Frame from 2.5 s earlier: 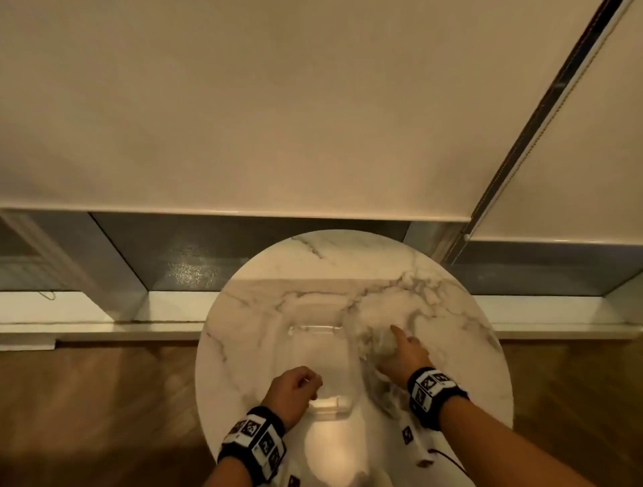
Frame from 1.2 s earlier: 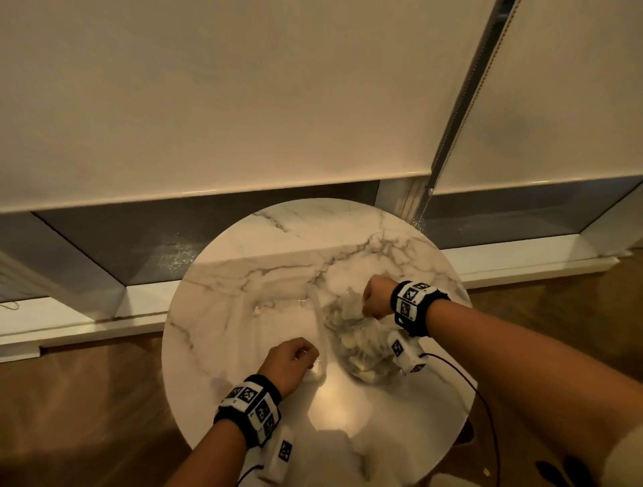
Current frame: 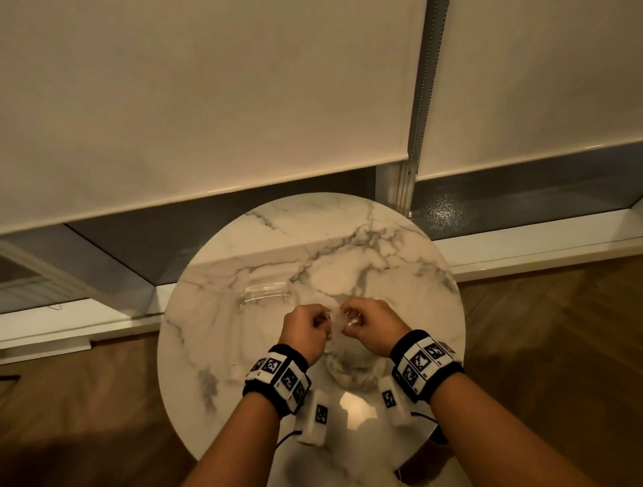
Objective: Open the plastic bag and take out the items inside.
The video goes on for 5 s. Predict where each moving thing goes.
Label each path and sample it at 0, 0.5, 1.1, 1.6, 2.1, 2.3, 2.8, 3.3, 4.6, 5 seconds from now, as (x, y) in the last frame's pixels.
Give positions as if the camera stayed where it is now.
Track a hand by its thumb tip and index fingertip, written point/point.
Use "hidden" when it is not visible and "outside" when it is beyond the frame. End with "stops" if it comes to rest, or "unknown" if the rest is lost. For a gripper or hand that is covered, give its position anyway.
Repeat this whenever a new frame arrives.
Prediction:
clear plastic bag: (352, 356) (350, 351) (333, 338) (332, 347) (327, 341) (320, 341) (319, 317) (320, 307) (315, 270) (326, 282)
left hand: (325, 324)/(335, 322) (303, 322)/(316, 321) (291, 288)/(300, 291) (307, 325)/(307, 302) (322, 321)/(314, 325) (321, 327)/(312, 320) (296, 295)/(295, 298) (287, 273)/(290, 282) (313, 293)/(303, 293) (312, 307)/(312, 307)
right hand: (345, 329)/(339, 319) (350, 322)/(350, 321) (320, 327)/(319, 309) (329, 320)/(318, 311) (309, 334)/(312, 332) (319, 329)/(315, 328) (342, 295)/(343, 296) (350, 282)/(353, 282) (345, 305)/(345, 309) (355, 327)/(364, 331)

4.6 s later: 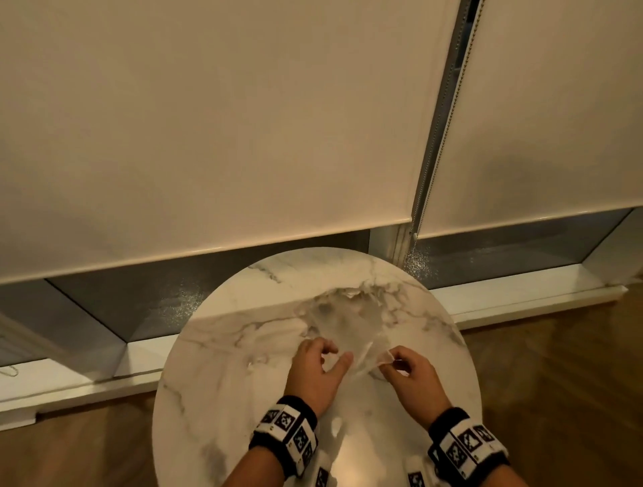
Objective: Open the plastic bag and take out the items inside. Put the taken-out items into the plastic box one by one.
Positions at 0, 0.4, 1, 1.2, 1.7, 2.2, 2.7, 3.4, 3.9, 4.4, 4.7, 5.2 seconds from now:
clear plastic bag: (350, 329) (358, 341) (349, 331) (354, 345) (345, 331) (345, 335) (349, 327) (356, 338) (351, 344) (350, 356) (348, 345) (348, 345)
bunch of tea bags: hidden hidden hidden hidden hidden hidden hidden hidden (380, 361) (405, 347) (395, 337) (321, 343)
left hand: (351, 355)/(339, 354) (347, 368)/(349, 369) (324, 368)/(338, 336) (303, 388)/(323, 336) (325, 412)/(359, 342) (348, 395)/(360, 329) (339, 395)/(346, 333) (351, 389)/(346, 329) (356, 377)/(347, 327) (385, 423)/(378, 389) (349, 361)/(360, 367) (304, 356)/(336, 359)
right hand: (380, 365)/(381, 370) (395, 389)/(402, 393) (350, 374)/(350, 353) (370, 399)/(401, 351) (356, 347)/(348, 355) (358, 353)/(364, 343) unknown

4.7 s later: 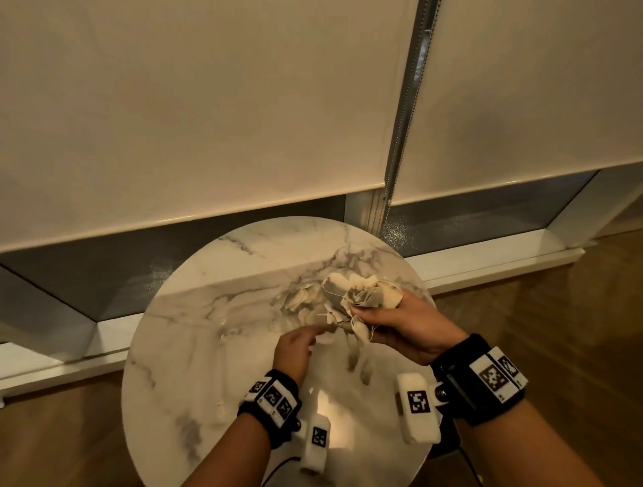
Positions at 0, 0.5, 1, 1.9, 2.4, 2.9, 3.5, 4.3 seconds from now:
bunch of tea bags: (360, 299) (282, 309) (239, 347) (191, 383) (202, 375) (197, 379) (167, 395) (165, 391)
white tea bag: hidden hidden hidden hidden (204, 356) (207, 317) (223, 344) (221, 334)
left hand: (319, 326)/(329, 331) (271, 324)/(304, 324) (218, 326)/(258, 330) (186, 353)/(211, 354) (198, 349)/(220, 343) (184, 357)/(204, 353) (159, 378)/(175, 374) (164, 366)/(173, 371)
right hand: (355, 313)/(345, 297) (284, 321)/(273, 301) (234, 359)/(239, 345) (201, 359)/(201, 361) (192, 346)/(200, 348) (215, 313)/(209, 316) (228, 338)/(227, 339) (228, 322)/(229, 321)

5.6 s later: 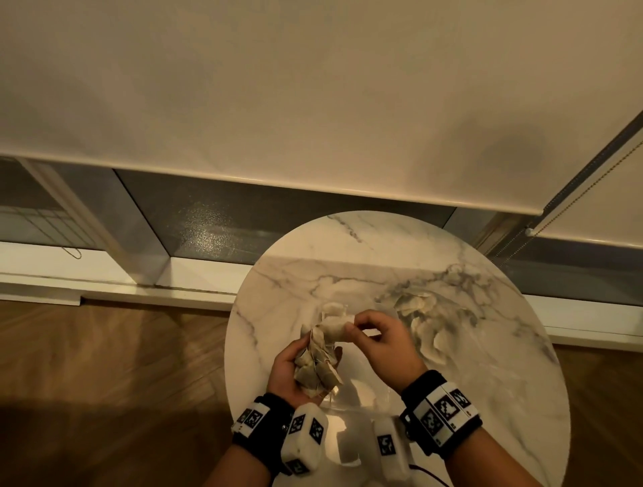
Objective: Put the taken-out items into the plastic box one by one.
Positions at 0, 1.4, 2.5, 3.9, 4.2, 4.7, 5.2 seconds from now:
bunch of tea bags: (316, 363) (282, 368) (293, 362) (327, 356) (319, 361) (311, 359) (312, 357)
white tea bag: (336, 328) (334, 325) (334, 321) (340, 315) stops
white tea bag: hidden hidden hidden (364, 351) (382, 330) (380, 328) (377, 322)
left hand: (318, 335)/(327, 329) (275, 345)/(292, 345) (288, 338)/(304, 339) (329, 331)/(341, 335) (320, 337)/(336, 346) (312, 336)/(327, 346) (312, 334)/(327, 343)
right hand: (347, 325)/(349, 332) (344, 321)/(343, 320) (348, 317)/(350, 308) (378, 343)/(379, 340) (382, 328)/(382, 324) (382, 322)/(376, 321) (386, 315)/(383, 318)

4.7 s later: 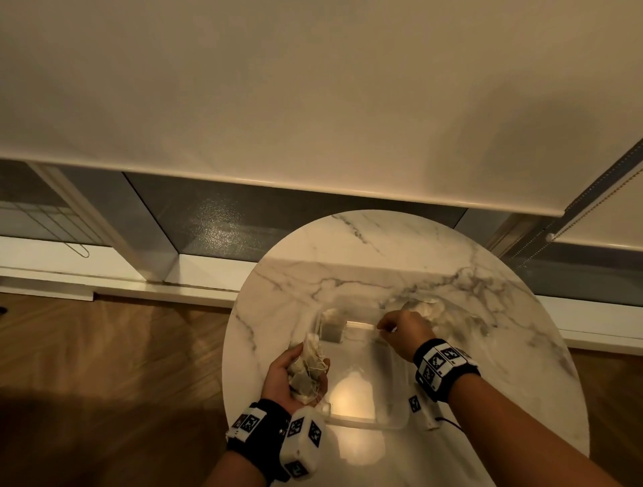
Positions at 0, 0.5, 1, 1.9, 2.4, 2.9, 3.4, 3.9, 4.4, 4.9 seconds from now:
bunch of tea bags: (307, 371) (308, 369) (308, 368) (317, 357) (319, 357) (318, 354) (315, 350) (311, 348) (308, 348) (314, 351)
white tea bag: (383, 336) (380, 330) (382, 323) stops
white tea bag: hidden hidden hidden hidden hidden hidden (332, 365) (359, 344) (375, 339) (364, 327)
left hand: (309, 346)/(325, 356) (309, 343)/(324, 354) (310, 343)/(325, 353) (317, 330)/(337, 334) (324, 334)/(339, 337) (319, 325)/(339, 331) (316, 326)/(340, 330) (314, 329)/(327, 331) (311, 329)/(325, 331) (315, 331)/(330, 335)
right hand: (384, 331)/(379, 329) (390, 323)/(387, 325) (397, 314)/(395, 313) (325, 362)/(334, 356) (317, 378)/(316, 370) (322, 389)/(317, 380) (339, 359)/(342, 360) (363, 339)/(357, 320) (377, 330)/(382, 321) (366, 322)/(369, 315)

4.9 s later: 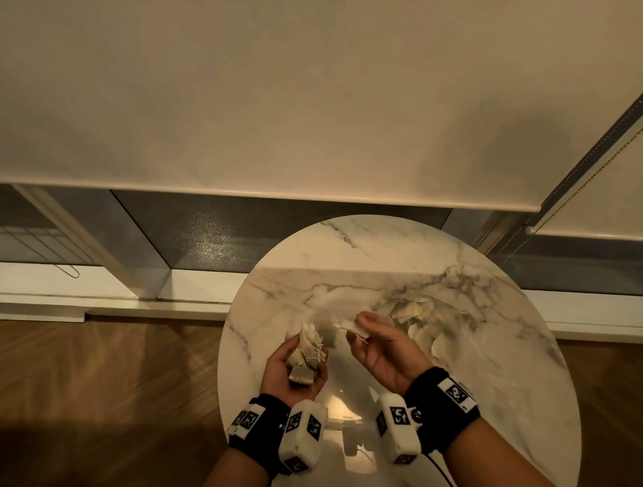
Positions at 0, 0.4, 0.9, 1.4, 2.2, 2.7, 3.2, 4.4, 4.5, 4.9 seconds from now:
bunch of tea bags: (306, 355) (304, 356) (308, 358) (307, 360) (304, 358) (305, 361) (313, 366) (313, 373) (310, 372) (289, 367)
white tea bag: (353, 328) (328, 351) (336, 356) (364, 346) (376, 334) (378, 332) (378, 332) (378, 332) (378, 332) hidden
left hand: (306, 336)/(322, 339) (309, 335)/(326, 335) (312, 335)/(330, 338) (308, 340)/(325, 346) (305, 340)/(319, 345) (306, 340)/(320, 346) (317, 343)/(334, 345) (314, 355)/(328, 362) (312, 356)/(327, 363) (290, 352)/(306, 359)
right hand: (355, 323)/(358, 317) (330, 356)/(329, 331) (341, 343)/(340, 342) (369, 339)/(371, 340) (380, 321)/(378, 322) (379, 320)/(378, 316) (320, 371)/(327, 359) (370, 357)/(362, 338) (374, 354)/(366, 343) (358, 353)/(355, 335)

